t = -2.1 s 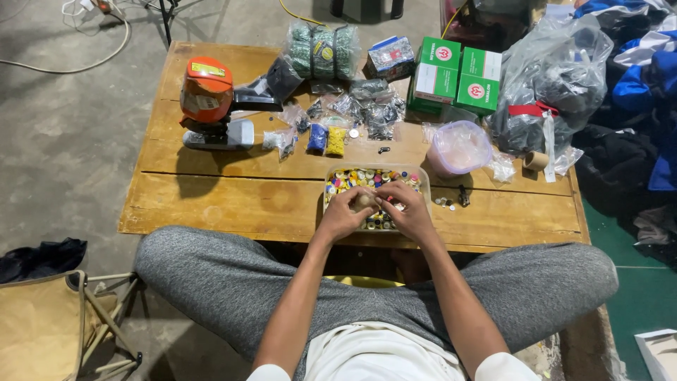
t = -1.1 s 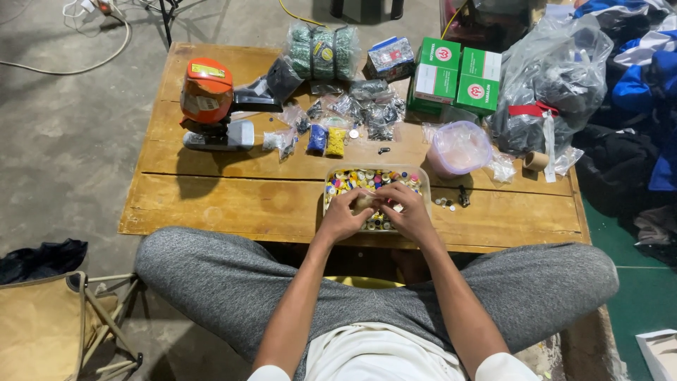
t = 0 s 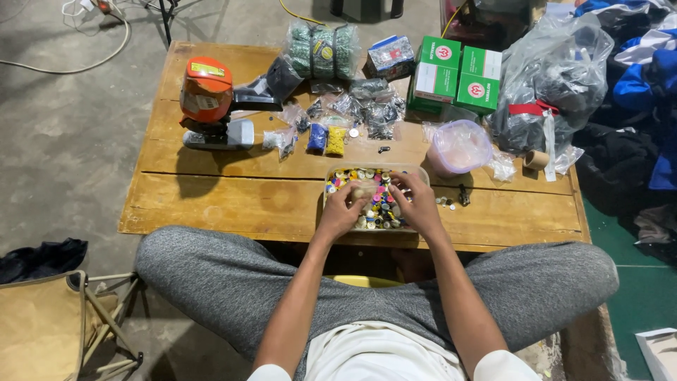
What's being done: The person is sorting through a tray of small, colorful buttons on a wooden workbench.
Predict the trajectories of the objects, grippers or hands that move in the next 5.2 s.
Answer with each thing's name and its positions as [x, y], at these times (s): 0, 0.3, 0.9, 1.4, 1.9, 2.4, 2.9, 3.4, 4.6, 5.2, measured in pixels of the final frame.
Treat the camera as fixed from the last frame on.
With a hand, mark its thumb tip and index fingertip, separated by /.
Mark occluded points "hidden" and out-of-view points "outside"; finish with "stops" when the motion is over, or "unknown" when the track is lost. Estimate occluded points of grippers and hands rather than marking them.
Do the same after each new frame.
right hand: [388, 188]/[388, 174] [378, 206]/[376, 186] [382, 199]/[378, 189] [381, 199]/[381, 190] [383, 197]/[381, 189] [382, 198]/[379, 189] [381, 198]/[380, 189] [381, 200]/[387, 196] [380, 199]/[382, 194] [381, 198]/[382, 191]

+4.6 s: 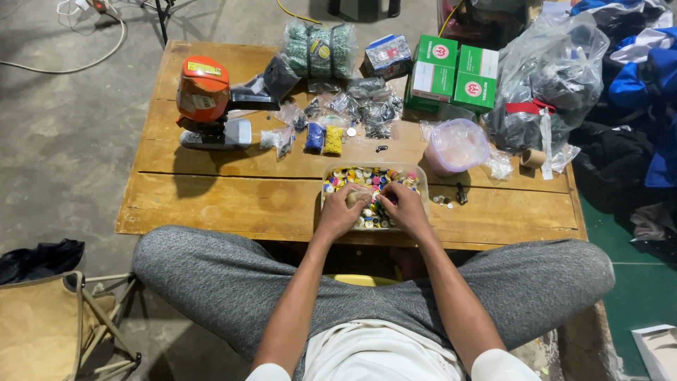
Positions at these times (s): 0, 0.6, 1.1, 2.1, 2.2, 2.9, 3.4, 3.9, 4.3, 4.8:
left hand: [371, 202]/[368, 193] [375, 204]/[367, 186] [372, 200]/[359, 186] [376, 199]/[362, 191] [376, 199]/[362, 191] [377, 202]/[364, 193] [378, 205]/[367, 194] [380, 208]/[367, 197] [374, 200]/[361, 186] [367, 198]/[359, 178]
right hand: [378, 198]/[380, 193] [379, 197]/[380, 190] [392, 185]/[386, 183] [382, 201]/[377, 185] [383, 198]/[378, 187] [384, 188]/[387, 177] [385, 189]/[387, 178] [384, 190]/[386, 180] [394, 187]/[392, 177] [382, 193]/[380, 188]

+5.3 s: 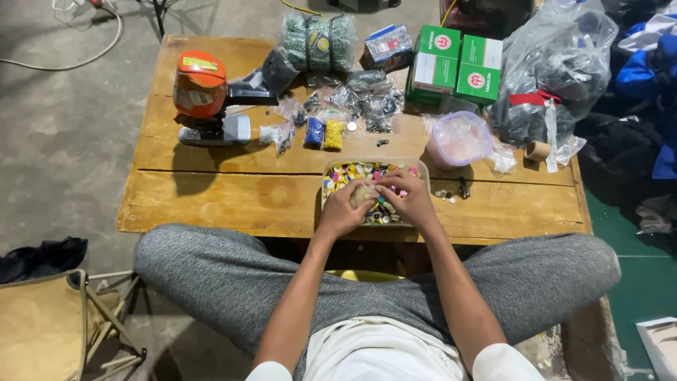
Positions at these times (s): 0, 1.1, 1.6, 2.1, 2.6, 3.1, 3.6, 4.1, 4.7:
small clear plastic bag of beige buttons: [363, 194] [351, 184] [352, 183] [354, 184] [357, 190] [359, 190] [356, 190] [351, 187] [354, 191]
left hand: [377, 205]/[371, 187] [368, 186]/[353, 176] [366, 186]/[353, 179] [370, 189]/[357, 180] [374, 195]/[360, 185] [375, 195]/[362, 185] [375, 193]/[363, 184] [366, 187]/[354, 180] [370, 190]/[359, 183]
right hand: [378, 187]/[376, 182] [369, 195]/[363, 185] [384, 201]/[379, 190] [389, 197]/[382, 188] [384, 195]/[379, 187] [384, 189]/[383, 179] [387, 191]/[381, 177] [366, 203]/[365, 197] [376, 193]/[373, 191]

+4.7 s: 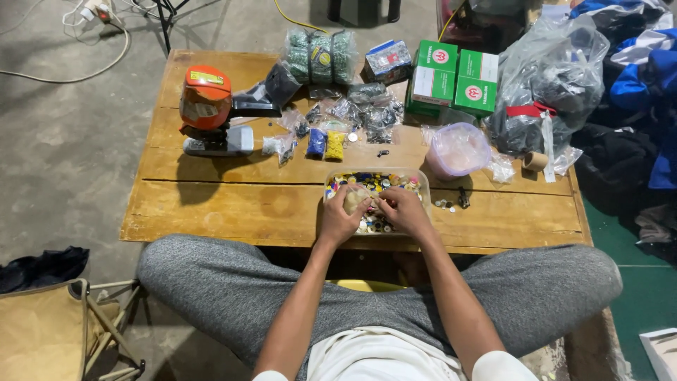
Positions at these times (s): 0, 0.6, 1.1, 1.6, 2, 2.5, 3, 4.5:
left hand: [372, 199]/[361, 192] [374, 201]/[363, 192] [377, 207]/[365, 196] [375, 219]/[373, 199] [379, 217]/[374, 195] [371, 212]/[373, 198] [373, 213]/[374, 203] [374, 212]/[377, 199]
right hand: [377, 201]/[375, 200] [383, 197]/[380, 186] [386, 197]/[382, 183] [378, 197]/[376, 192] [379, 200]/[377, 195] [378, 202]/[376, 191] [377, 203]/[373, 193] [374, 204]/[371, 196]

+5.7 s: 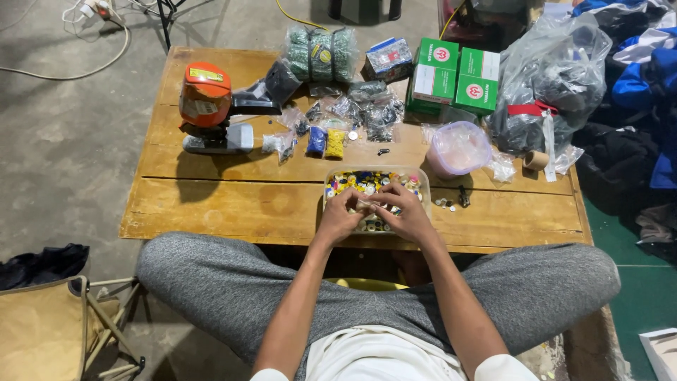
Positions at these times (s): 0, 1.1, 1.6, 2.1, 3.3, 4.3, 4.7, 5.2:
small clear plastic bag of beige buttons: [365, 204] [364, 201] [363, 201] [362, 206] [360, 195] stops
left hand: [370, 212]/[369, 200] [370, 214]/[371, 193] [367, 214]/[370, 197] [371, 219]/[374, 201] [370, 206]/[364, 190] [361, 199]/[362, 194] [362, 194]/[356, 187] [370, 200]/[356, 191]
right hand: [372, 205]/[368, 196] [375, 199]/[368, 193] [370, 204]/[365, 195] [374, 202]/[369, 195] [380, 202]/[376, 189] [385, 205]/[382, 194] [381, 204]/[377, 192] [372, 203]/[371, 197]

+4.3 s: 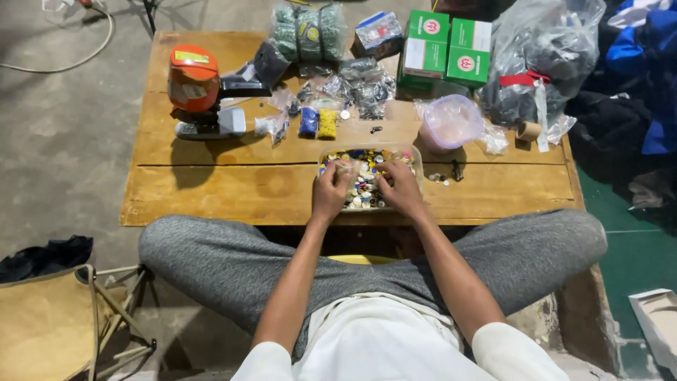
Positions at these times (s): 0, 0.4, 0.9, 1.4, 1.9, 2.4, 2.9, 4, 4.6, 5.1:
small clear plastic bag of beige buttons: [345, 170] [341, 170] [345, 171] [354, 178] stops
left hand: [351, 173]/[352, 168] [351, 167]/[345, 162] [360, 173]/[346, 166] [368, 183]/[362, 172] [369, 190]/[367, 176] [366, 190]/[365, 173] stops
right hand: [375, 179]/[372, 169] [372, 179]/[367, 167] [363, 179]/[361, 173] [370, 162]/[372, 154] [369, 164]/[368, 157] [363, 170]/[358, 165] [364, 178]/[357, 170] stops

